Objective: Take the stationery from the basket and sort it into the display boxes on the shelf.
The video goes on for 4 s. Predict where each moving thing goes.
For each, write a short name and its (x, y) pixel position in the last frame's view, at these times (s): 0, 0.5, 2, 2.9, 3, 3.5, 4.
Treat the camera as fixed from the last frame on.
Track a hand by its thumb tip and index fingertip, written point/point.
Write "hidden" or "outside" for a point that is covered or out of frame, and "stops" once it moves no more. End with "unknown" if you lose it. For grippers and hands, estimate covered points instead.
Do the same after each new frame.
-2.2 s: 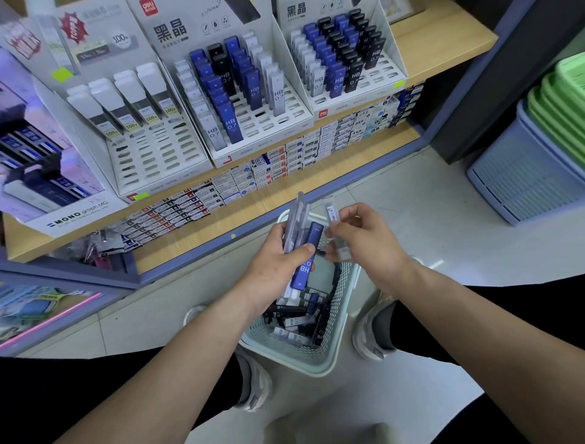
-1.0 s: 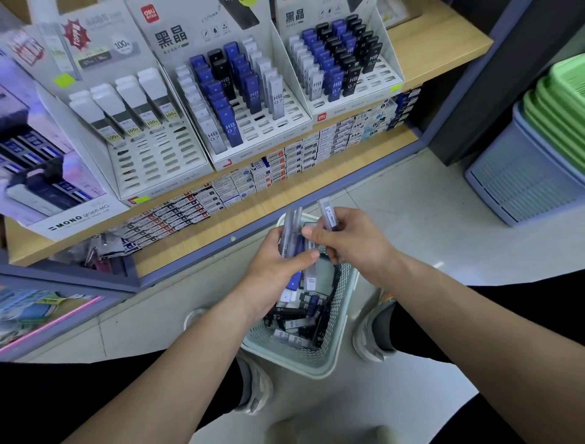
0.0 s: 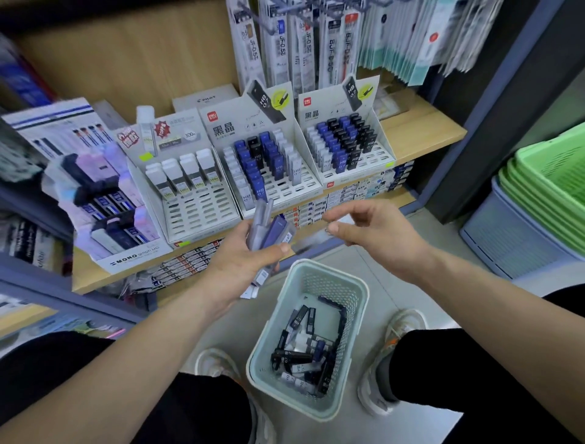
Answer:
bunch of clear and blue lead cases: (261, 238) (252, 217) (238, 199) (236, 188) (234, 186) (239, 181) (237, 173)
clear HB lead case: (322, 235) (312, 217) (291, 169) hidden hidden hidden hidden
clear HB lead case: hidden hidden hidden (277, 191) (275, 192) (291, 214) (315, 134)
blue HB lead case: (272, 234) (264, 220) (249, 202) (248, 202) (248, 201) (253, 194) (250, 184)
left hand: (289, 248)/(277, 230) (277, 230)/(266, 207) (260, 210)/(252, 192) (260, 192)/(251, 180) (259, 191)/(248, 176) (266, 187)/(252, 167) (260, 181)/(247, 165)
right hand: (327, 228)/(325, 218) (319, 193)/(314, 187) (289, 159)/(284, 157) (294, 185)/(293, 183) (293, 192)/(291, 185) (282, 213)/(275, 195) (316, 120)/(323, 110)

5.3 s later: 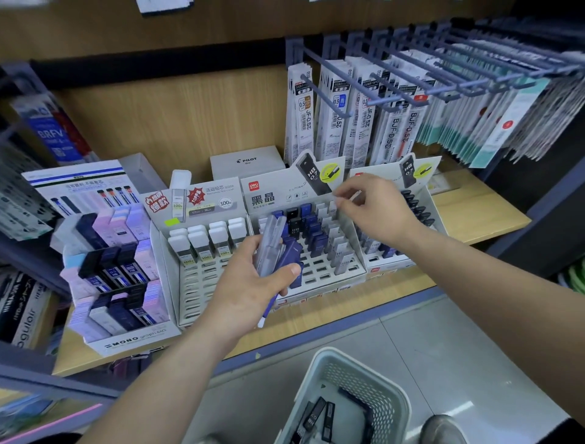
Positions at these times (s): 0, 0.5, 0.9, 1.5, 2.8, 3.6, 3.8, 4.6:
bunch of clear and blue lead cases: (270, 249) (288, 265) (268, 257) (265, 254) (256, 278) (273, 283) (265, 279) (249, 270)
blue HB lead case: (285, 265) (302, 290) (315, 267) (324, 303) (318, 253) hidden hidden hidden
left hand: (296, 263)/(284, 238) (322, 280)/(311, 255) (307, 279)/(291, 243) (299, 268)/(283, 238) (275, 290)/(270, 278) (297, 298)/(292, 275) (290, 290)/(283, 263) (269, 270)/(272, 255)
right hand: (339, 198)/(335, 198) (317, 265)/(320, 267) (331, 251)/(321, 244) (308, 297)/(305, 281) (323, 244)/(319, 243) (318, 238)/(308, 235) (316, 247)/(315, 240) (311, 265)/(308, 266)

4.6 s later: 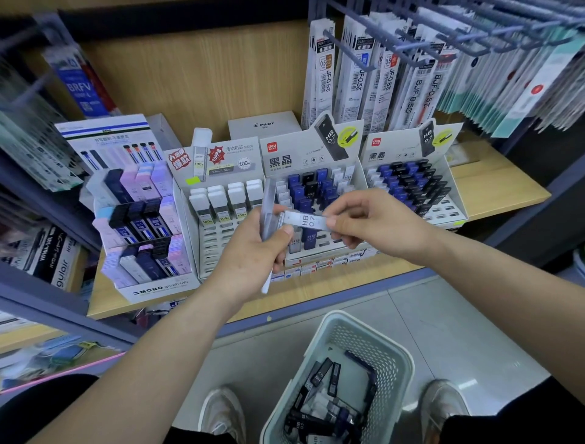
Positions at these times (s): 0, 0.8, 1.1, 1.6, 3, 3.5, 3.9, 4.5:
bunch of clear and blue lead cases: (268, 224) (277, 228) (291, 227) (298, 216) (294, 208) (267, 202) (251, 202) (196, 234)
clear HB lead case: (315, 222) (356, 208) (378, 173) (368, 174) hidden hidden hidden hidden
white-capped lead case with yellow label: hidden hidden hidden hidden (316, 227) (315, 216) (298, 218) (269, 192)
left hand: (287, 225)/(290, 211) (292, 236)/(295, 225) (307, 235)/(310, 224) (313, 225)/(317, 213) (311, 210)/(322, 213) (293, 212)/(289, 208) (279, 213)/(277, 220) (208, 244)/(207, 228)
right hand: (327, 221)/(324, 223) (359, 185)/(370, 178) (393, 149)/(402, 144) (380, 166)/(379, 161) (338, 198)/(336, 197) (328, 230)/(331, 211) (310, 221)/(300, 212) (270, 179)/(271, 168)

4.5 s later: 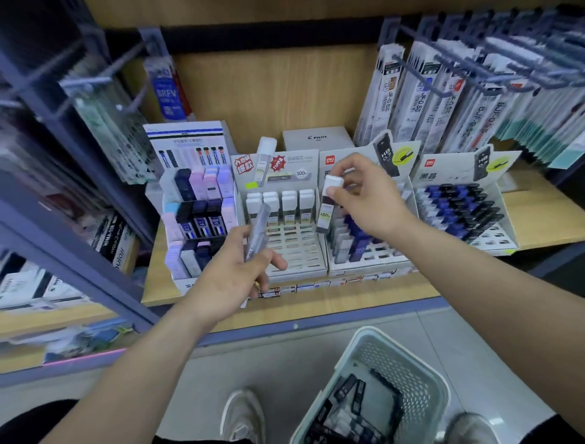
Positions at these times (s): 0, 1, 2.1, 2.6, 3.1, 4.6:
bunch of clear and blue lead cases: (257, 236) (209, 238) hidden hidden hidden hidden
white-capped lead case with yellow label: (328, 203) (255, 216) hidden (255, 218) stops
clear HB lead case: hidden hidden (279, 232) (358, 260) (449, 195) hidden
clear HB lead case: hidden hidden (242, 222) (317, 243) (351, 236) (363, 229)
left hand: (267, 247)/(267, 232) (215, 243)/(219, 243) (252, 220)/(253, 209) (321, 250)/(328, 236) (345, 243)/(352, 230) (366, 235)/(369, 218)
right hand: (328, 191)/(333, 181) (257, 209)/(255, 206) (294, 239)/(293, 222) (358, 254)/(357, 223) (455, 175)/(458, 166) (381, 226)/(377, 222)

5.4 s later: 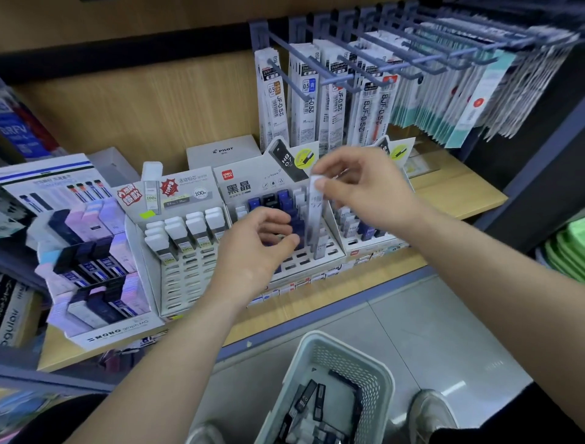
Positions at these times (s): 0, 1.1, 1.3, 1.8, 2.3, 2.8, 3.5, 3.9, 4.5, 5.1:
pale green plastic basket: (327, 396) (327, 396) (327, 396) (327, 396) (322, 431) (316, 415) (315, 414) (316, 418) (306, 422) (307, 421)
bunch of white and clear lead cases: hidden hidden hidden hidden hidden hidden hidden hidden (316, 436) (322, 413)
left hand: (296, 236)/(291, 221) (284, 256)/(274, 219) (280, 253)/(273, 216) (293, 369)/(294, 341) outside/(290, 424) outside/(309, 397) outside/(323, 405) outside/(322, 418) (337, 441)/(321, 407) (340, 434)/(323, 406)
right hand: (317, 181)/(314, 175) (329, 201)/(321, 198) (328, 203)/(322, 197) (365, 306)/(365, 296) (377, 402)/(388, 363) (366, 381)/(374, 367) (365, 387)/(370, 398) (365, 388)/(370, 389) (356, 387)/(363, 390) (357, 385)/(363, 386)

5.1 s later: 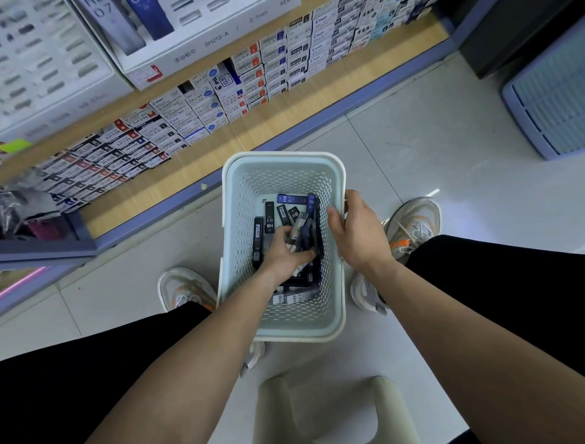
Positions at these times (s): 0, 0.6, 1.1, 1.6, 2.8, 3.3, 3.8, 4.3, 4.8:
bunch of white and clear lead cases: (296, 238) (288, 225) (274, 210) (216, 175) outside outside outside outside outside
clear HB lead case: hidden hidden (294, 239) (273, 238) outside outside hidden hidden hidden
left hand: (316, 252)/(297, 232) (304, 230)/(292, 218) (295, 208)/(268, 189) (257, 211)/(243, 163) outside outside outside outside outside
right hand: (331, 205)/(338, 205) (331, 205)/(339, 207) (325, 196)/(332, 183) (264, 243)/(270, 202) outside outside outside outside outside

